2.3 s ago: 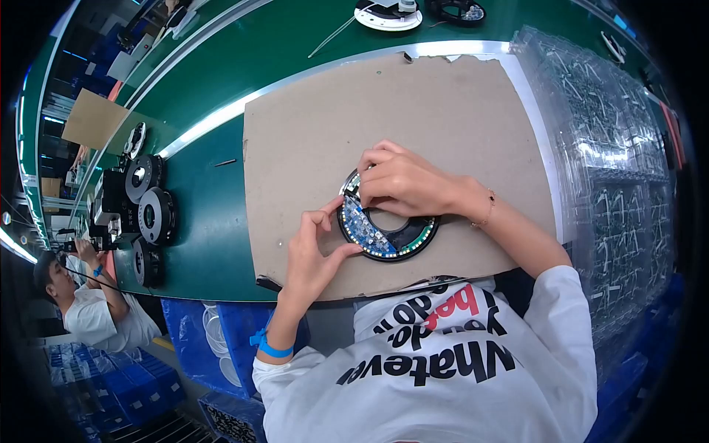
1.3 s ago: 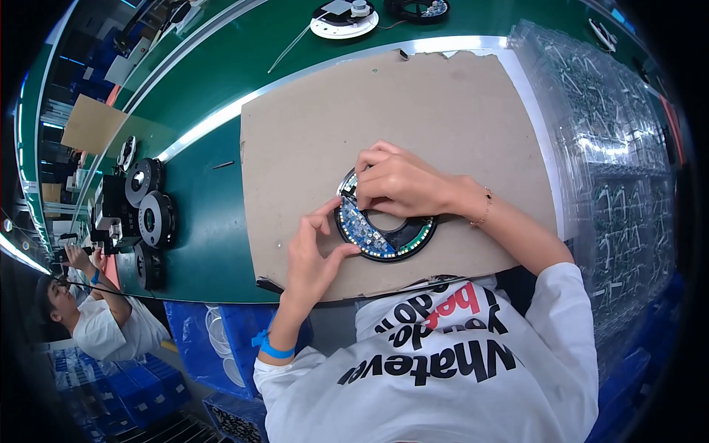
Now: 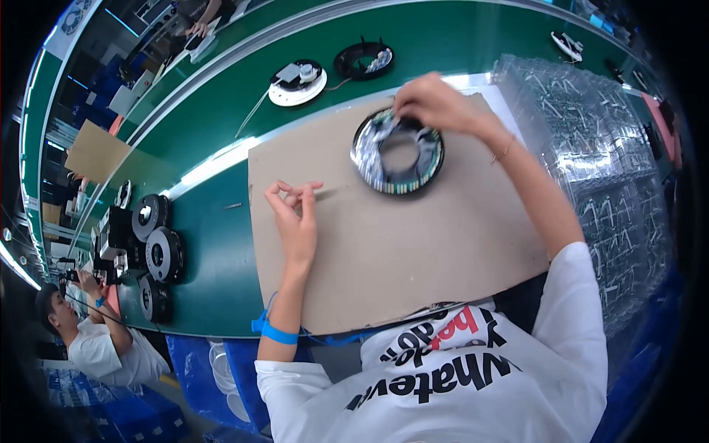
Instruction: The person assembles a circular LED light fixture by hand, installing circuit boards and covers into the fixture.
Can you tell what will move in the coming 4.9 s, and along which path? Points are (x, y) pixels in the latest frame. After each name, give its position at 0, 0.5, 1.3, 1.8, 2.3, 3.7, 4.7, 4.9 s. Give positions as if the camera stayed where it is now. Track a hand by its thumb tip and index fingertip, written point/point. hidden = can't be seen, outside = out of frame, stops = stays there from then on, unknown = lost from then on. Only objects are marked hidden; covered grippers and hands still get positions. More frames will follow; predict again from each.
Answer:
black ring housing with blue circuit board: (397, 152) (437, 47) (394, 70) stops
black ring housing with blue circuit board: (363, 60) (363, 60) (329, 78) (410, 191) (433, 195) (449, 199) stops
curved green LED strips with ribbon cable: hidden hidden hidden hidden hidden (425, 183) (435, 147) (434, 159)
left hand: (306, 185)/(290, 187) (330, 189)/(313, 181) (327, 193)/(298, 172) (366, 228)/(360, 190) (390, 235)/(387, 195) (412, 192)/(413, 175) (395, 185)/(393, 181) (405, 193)/(402, 181)
right hand: (401, 114)/(397, 112) (459, 45)/(457, 46) (341, 101)/(336, 98) (465, 155)/(465, 142) (657, 224)/(658, 220) (448, 151)/(425, 145) (457, 146)/(458, 155) (456, 158)/(456, 161)

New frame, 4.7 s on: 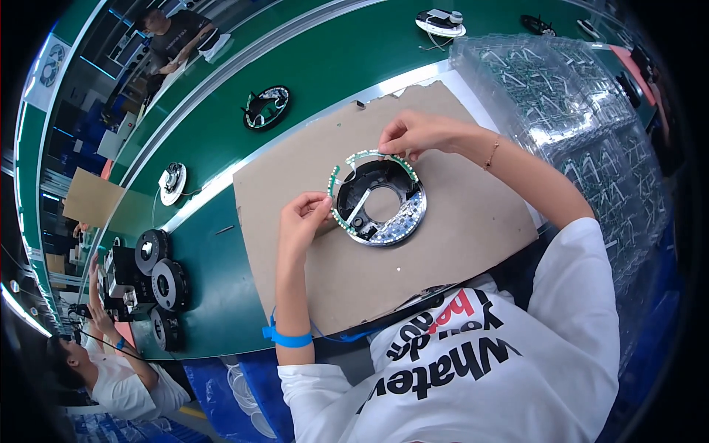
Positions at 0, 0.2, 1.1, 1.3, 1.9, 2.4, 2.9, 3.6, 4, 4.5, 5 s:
black ring housing with blue circuit board: (381, 204) (381, 204) (392, 205) (396, 200) (396, 203) (387, 212) (389, 213) (387, 209) stops
curved green LED strips with ribbon cable: (360, 156) (364, 168) (373, 173) (377, 169) (376, 173) (359, 193) (362, 190) (423, 213) (422, 210) stops
left hand: (328, 200)/(328, 197) (340, 205)/(338, 195) (358, 225)/(364, 186) (362, 221)/(368, 183) (360, 219)/(364, 180) (354, 204)/(347, 165) (354, 203)/(353, 179) (366, 250)/(363, 232) (359, 236)/(353, 228) (362, 215)/(336, 218) (359, 217)/(337, 219)
right hand: (380, 151)/(385, 159) (387, 162)/(387, 164) (418, 187)/(383, 172) (419, 183)/(388, 171) (414, 187)/(399, 172) (390, 205)/(377, 216) (382, 210)/(372, 215) (373, 210)/(356, 205) stops

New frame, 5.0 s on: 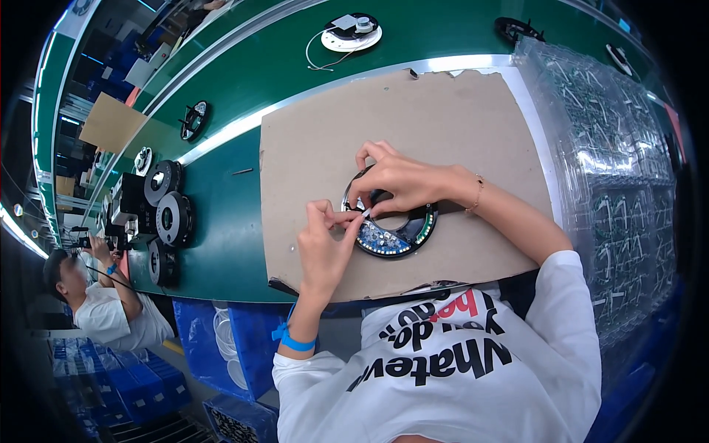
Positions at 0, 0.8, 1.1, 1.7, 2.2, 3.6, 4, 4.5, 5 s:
black ring housing with blue circuit board: (389, 212) (386, 207) (385, 205) (384, 203) (384, 200) (389, 198) (387, 202) (361, 145) (410, 31)
curved green LED strips with ribbon cable: (428, 224) (358, 180) (358, 179) (355, 182) (355, 181) (388, 158) (386, 164) (354, 108) (409, 10)
left hand: (358, 215)/(332, 215) (367, 241)/(334, 233) (367, 240)/(335, 231) (367, 239)/(335, 230) (366, 237)/(334, 229) (378, 238)/(331, 187) (384, 253)/(349, 185) (375, 198)/(317, 165) (375, 152)/(331, 127)
right hand: (376, 215)/(358, 206) (381, 209)/(373, 209) (379, 209)/(372, 208) (375, 207)/(369, 203) (376, 208)/(374, 205) (431, 205)/(403, 148) (427, 220)/(396, 150) (402, 142)/(377, 111) (439, 33)/(429, 17)

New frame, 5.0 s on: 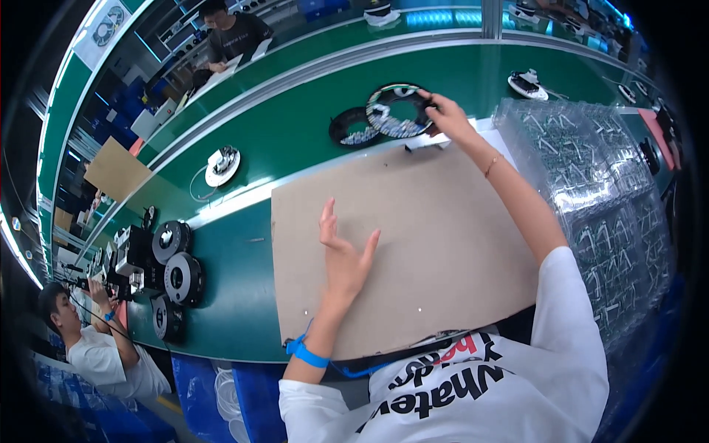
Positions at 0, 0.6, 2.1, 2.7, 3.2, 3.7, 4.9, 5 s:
black ring housing with blue circuit board: (401, 111) (433, 106) (361, 141) stops
black ring housing with blue circuit board: (356, 128) (356, 128) (455, 233) stops
curved green LED strips with ribbon cable: (399, 89) (432, 92) (393, 125) stops
curved green LED strips with ribbon cable: hidden hidden hidden hidden (669, 202) (511, 225) (441, 208) (443, 208)
left hand: (374, 233)/(333, 212) (386, 240)/(355, 217) (421, 277)/(415, 237) (421, 272)/(423, 246) (429, 267)/(434, 254) (448, 214)/(449, 199) (437, 203)/(430, 194) (440, 206)/(432, 197)
right hand: (427, 108)/(417, 93) (450, 109)/(454, 86) (511, 211)/(501, 202) (663, 251)/(665, 249) (674, 211)/(675, 204) (539, 186)/(525, 183) (475, 237)/(434, 215) (479, 241)/(442, 228)

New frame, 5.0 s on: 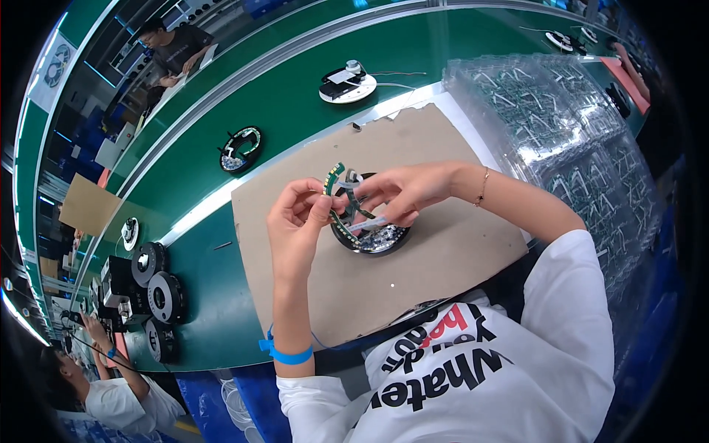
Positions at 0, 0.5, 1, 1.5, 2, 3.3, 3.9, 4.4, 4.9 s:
black ring housing with blue circuit board: (371, 215) (371, 215) (371, 215) (390, 215) (395, 213) (403, 203) (408, 197) (410, 194) (416, 193)
curved green LED strips with ribbon cable: (335, 194) (355, 171) (360, 179) (368, 185) (374, 182) (384, 174) (390, 172) (393, 170) (398, 169)
left hand: (326, 194)/(321, 186) (325, 195)/(325, 193) (336, 203)/(334, 197) (347, 217)/(354, 194) (363, 227)/(362, 193) (376, 219)/(370, 185) (389, 214)/(384, 178) (387, 207)/(386, 176) (388, 206)/(392, 175)
right hand: (378, 221)/(345, 212) (391, 176)/(392, 185) (391, 177)/(387, 178) (404, 181)/(379, 178) (413, 201)/(385, 182) (426, 189)/(398, 170) (426, 188)/(401, 171) (423, 184)/(407, 171) (428, 181)/(407, 171)

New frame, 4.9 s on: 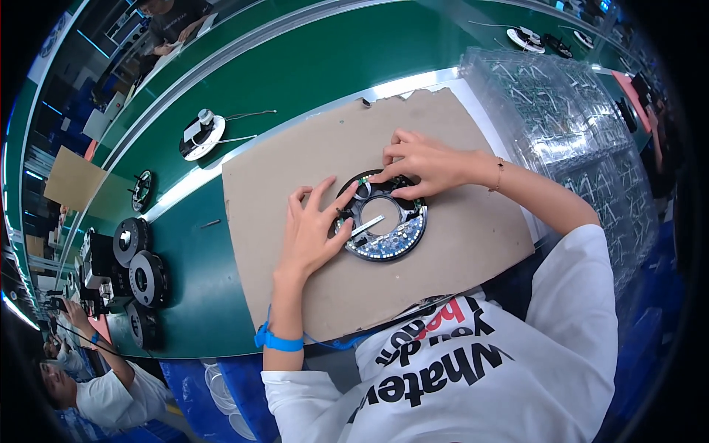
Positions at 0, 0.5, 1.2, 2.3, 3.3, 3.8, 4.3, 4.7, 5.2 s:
black ring housing with blue circuit board: (380, 215) (375, 221) (382, 223) (393, 210) (396, 200) (397, 197) (390, 197) stops
curved green LED strips with ribbon cable: (363, 179) (370, 183) (359, 192) (430, 216) (433, 204) (367, 177) (359, 178) stops
left hand: (347, 225)/(354, 188) (339, 215)/(349, 178) (356, 204)/(344, 179) (361, 195)/(360, 170) (371, 182)/(365, 161) (376, 234)/(374, 207) (367, 231)/(371, 202) (363, 219)/(358, 201) (359, 205)/(355, 209)
right hand: (400, 197)/(376, 182) (396, 197)/(403, 193) (387, 219)/(376, 221) (393, 204)/(381, 212) (391, 192)/(382, 196) (387, 194)/(380, 191) (380, 195)/(377, 191) (379, 198)/(375, 193) (380, 194)/(375, 186)

